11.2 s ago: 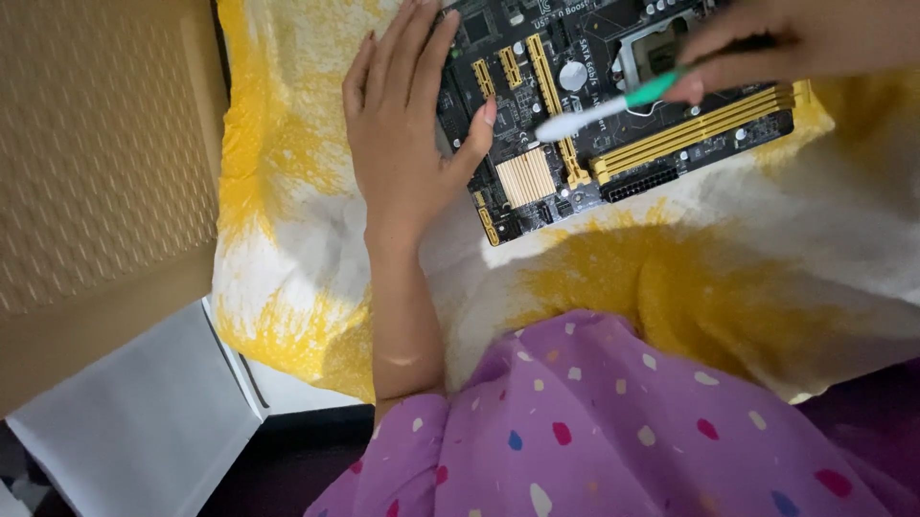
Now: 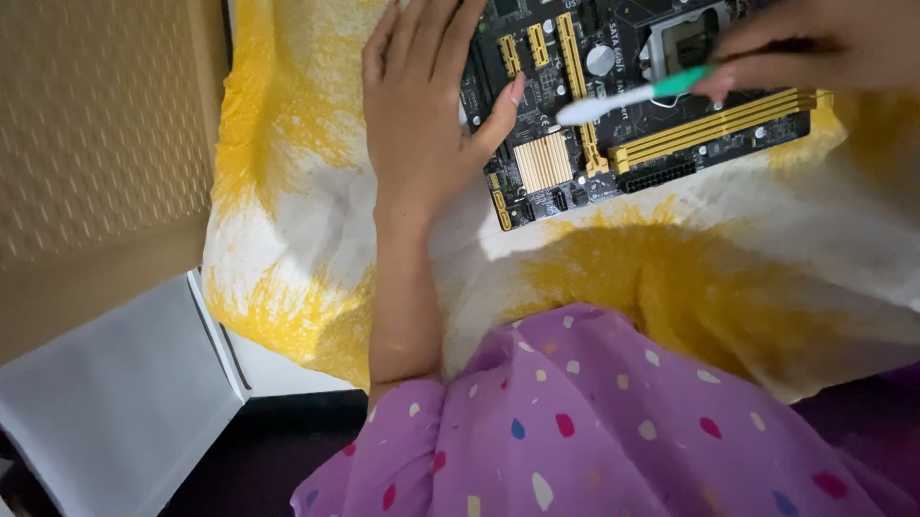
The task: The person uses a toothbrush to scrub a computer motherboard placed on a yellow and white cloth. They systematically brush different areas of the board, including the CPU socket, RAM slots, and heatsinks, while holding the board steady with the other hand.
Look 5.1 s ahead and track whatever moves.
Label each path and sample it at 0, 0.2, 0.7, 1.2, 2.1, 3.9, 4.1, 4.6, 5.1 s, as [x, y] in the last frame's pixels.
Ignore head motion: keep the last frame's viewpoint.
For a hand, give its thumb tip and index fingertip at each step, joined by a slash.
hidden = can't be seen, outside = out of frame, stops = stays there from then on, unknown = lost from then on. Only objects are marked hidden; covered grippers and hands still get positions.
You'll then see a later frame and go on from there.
green and white toothbrush: [667, 86] [654, 53] [656, 91] [656, 103] [629, 36] [551, 18] [543, 39] [557, 89] [586, 138]
left hand: [520, 71]/outside [517, 69]/outside [515, 71]/outside [516, 74]/outside [514, 86]/outside [457, 70]/outside stops
right hand: [722, 93]/[707, 95] [701, 65]/[682, 55] [709, 96]/[690, 97] [704, 115]/[702, 115] [673, 54]/[662, 54] [579, 54]/[628, 48] [579, 56]/[648, 48] [599, 112]/[639, 89] [633, 149]/[641, 122]

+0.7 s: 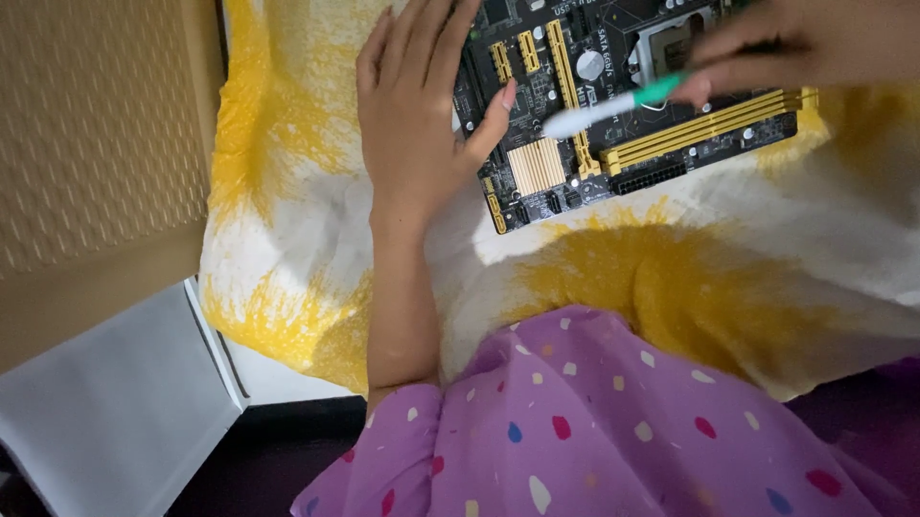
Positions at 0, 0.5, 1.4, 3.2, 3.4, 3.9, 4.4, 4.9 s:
green and white toothbrush: [650, 93] [650, 105] [622, 40] [545, 23] [537, 44] [553, 92] [582, 140] [597, 175]
left hand: [511, 75]/outside [512, 78]/[478, 4] [510, 90]/[483, 3] [454, 75]/outside [455, 73]/outside [457, 75]/outside [456, 72]/[452, 1] [466, 70]/outside
right hand: [702, 97]/[683, 98] [698, 116]/[695, 117] [666, 56]/[655, 57] [574, 58]/[621, 51] [574, 60]/[641, 51] [594, 115]/[633, 91] [629, 151]/[636, 124] [638, 181]/[641, 157]

